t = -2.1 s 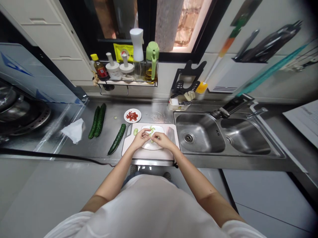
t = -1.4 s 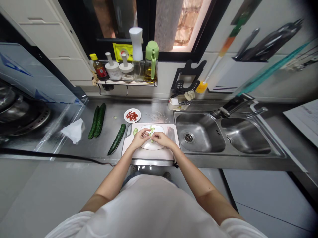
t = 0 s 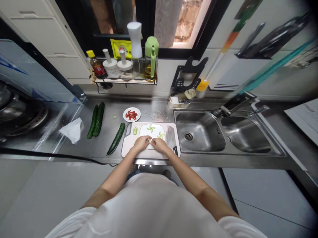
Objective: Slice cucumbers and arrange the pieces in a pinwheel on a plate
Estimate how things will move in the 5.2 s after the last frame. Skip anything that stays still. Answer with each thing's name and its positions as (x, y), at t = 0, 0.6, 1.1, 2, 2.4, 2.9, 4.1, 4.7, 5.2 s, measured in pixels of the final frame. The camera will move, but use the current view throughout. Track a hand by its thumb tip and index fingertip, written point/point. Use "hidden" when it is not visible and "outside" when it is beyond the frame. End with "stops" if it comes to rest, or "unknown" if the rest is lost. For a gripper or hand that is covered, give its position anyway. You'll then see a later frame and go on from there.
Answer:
thin cucumber slice: (135, 132) (135, 132) (135, 132) (135, 132) (135, 132) (135, 132) (135, 132) (134, 131) (146, 130)
left hand: (149, 142)/(152, 139) (148, 142)/(151, 139) (147, 145)/(152, 143) (146, 146)/(151, 145) (147, 146)/(151, 145) (148, 146)/(151, 146) (136, 133)/(132, 131) (136, 132)/(135, 130) (146, 131)/(144, 128)
right hand: (152, 143)/(152, 145) (152, 144)/(152, 145) (153, 146)/(151, 145) (151, 146)/(152, 146) (151, 147)/(152, 146) (151, 146)/(152, 146) (155, 142)/(154, 142) (156, 141)/(154, 142) (154, 133)/(153, 130)

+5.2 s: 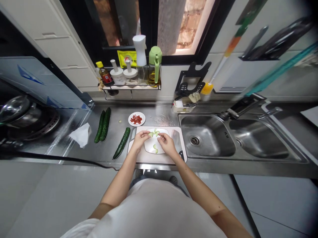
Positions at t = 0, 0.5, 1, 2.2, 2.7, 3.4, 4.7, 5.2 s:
thin cucumber slice: (151, 134) (155, 134) (156, 136) (156, 136) (156, 136) (155, 145) stops
left hand: (151, 135)/(149, 132) (156, 136)/(153, 132) (155, 134)/(158, 136) (157, 138)/(156, 132) (158, 138)/(155, 134) (154, 146)/(154, 144) (153, 148)/(153, 148) (155, 147)/(153, 148)
right hand: (159, 137)/(158, 134) (158, 134)/(157, 136) (159, 135)/(158, 136) (158, 137)/(158, 138) (157, 137)/(158, 138) (159, 144)/(157, 145) stops

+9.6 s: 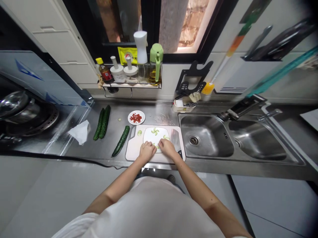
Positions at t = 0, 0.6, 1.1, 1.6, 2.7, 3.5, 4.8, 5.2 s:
thin cucumber slice: (140, 132) (140, 132) (139, 133) (139, 132) (153, 138) (153, 138) (149, 138) (147, 138)
left hand: (156, 148)/(154, 149) (145, 136)/(143, 135) (140, 135)/(137, 133) (140, 134)/(139, 133) (152, 136)/(153, 136) (153, 137)/(153, 140) (148, 138)/(148, 138) (146, 138)/(146, 138)
right hand: (160, 143)/(160, 144) (165, 143)/(164, 146) (164, 143)/(164, 146) (164, 143)/(164, 147) (155, 136)/(156, 139) (155, 136)/(154, 138) (151, 140)/(150, 142) (149, 139)/(149, 141)

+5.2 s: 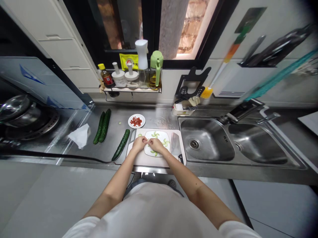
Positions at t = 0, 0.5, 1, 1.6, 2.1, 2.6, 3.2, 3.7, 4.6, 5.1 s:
left hand: (147, 142)/(147, 141) (146, 141)/(146, 139) (147, 141)/(146, 140) (146, 141)/(147, 140) (146, 140)/(147, 138) (146, 141)/(147, 138) (146, 140)/(148, 139) (146, 139)/(148, 139) (139, 138)/(138, 135) (140, 136)/(139, 135)

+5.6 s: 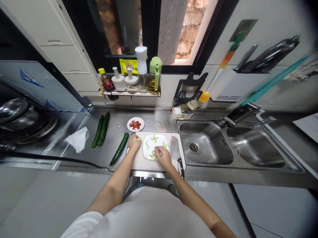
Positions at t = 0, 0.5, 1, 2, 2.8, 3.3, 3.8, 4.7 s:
thin cucumber slice: (139, 139) (137, 137) (137, 137) (151, 143) (151, 144) (149, 145) stops
left hand: (140, 140)/(138, 138) (138, 141)/(137, 139) (140, 140)/(139, 138) (148, 140)/(153, 141) (151, 147)/(150, 142) (148, 147)/(147, 145) (145, 146)/(146, 145) (145, 144)/(144, 144)
right hand: (156, 149)/(154, 148) (159, 150)/(157, 149) (159, 150)/(157, 149) (154, 141)/(153, 142) (150, 147)/(152, 147) (151, 146)/(150, 147) (148, 144)/(148, 144) (148, 143)/(149, 143)

